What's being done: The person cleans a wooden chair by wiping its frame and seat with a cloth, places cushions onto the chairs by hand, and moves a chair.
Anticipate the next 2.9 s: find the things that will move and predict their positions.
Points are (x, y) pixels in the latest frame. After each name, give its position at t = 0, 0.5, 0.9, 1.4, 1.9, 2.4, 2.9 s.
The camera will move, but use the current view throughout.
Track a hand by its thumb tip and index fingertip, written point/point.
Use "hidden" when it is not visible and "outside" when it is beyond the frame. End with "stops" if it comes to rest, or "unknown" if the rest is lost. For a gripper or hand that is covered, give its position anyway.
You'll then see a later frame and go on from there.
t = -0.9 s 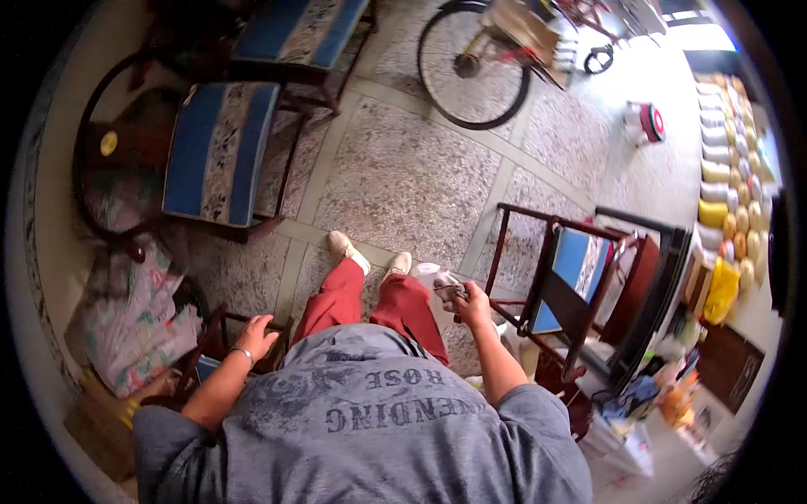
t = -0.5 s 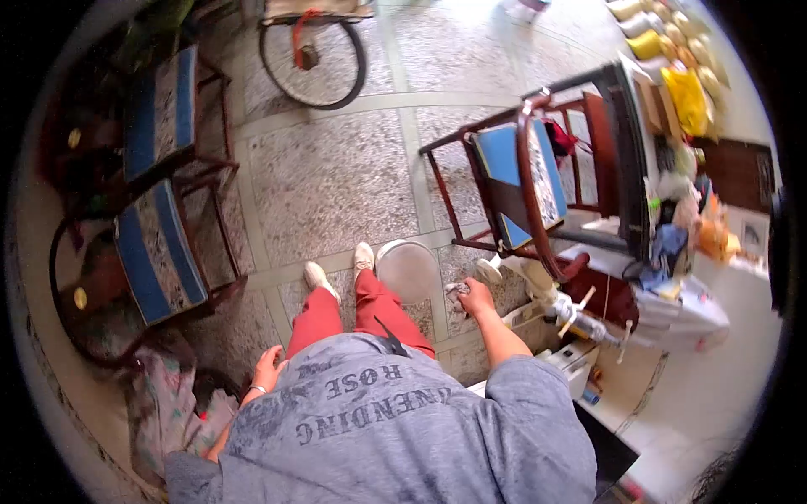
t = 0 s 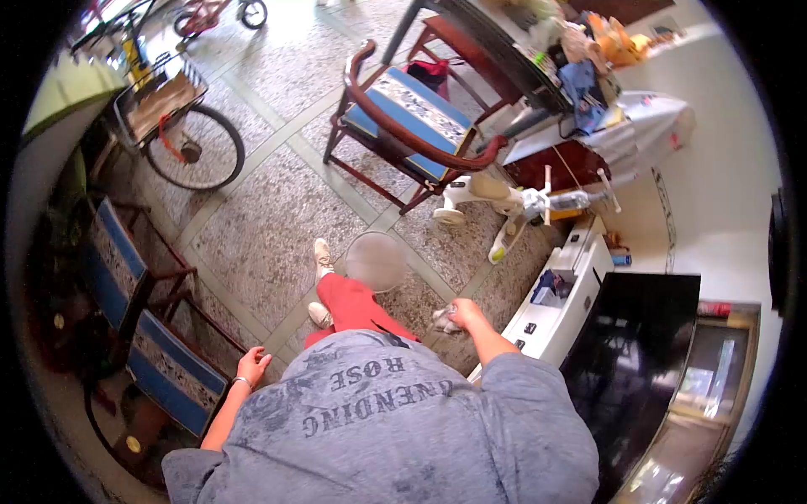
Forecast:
wooden armchair with blue cushion: (406, 126) (406, 126) (406, 126) (406, 127) (361, 206) (318, 318) (326, 321)
small grey wiping cloth: (444, 320) (464, 265) (442, 125) (455, 183) (387, 330) (346, 439) (483, 277)
left hand: (269, 357)/(262, 348) (272, 347)/(265, 342) (324, 341)/(316, 342) (403, 367)/(389, 367) (399, 408)/(388, 408) (388, 445)/(372, 442) (337, 442)/(342, 442)
right hand: (448, 316)/(452, 304) (460, 258)/(469, 243) (455, 162)/(455, 133) (444, 182)/(434, 167) (379, 328)/(366, 317) (360, 448)/(346, 433) (430, 323)/(431, 308)

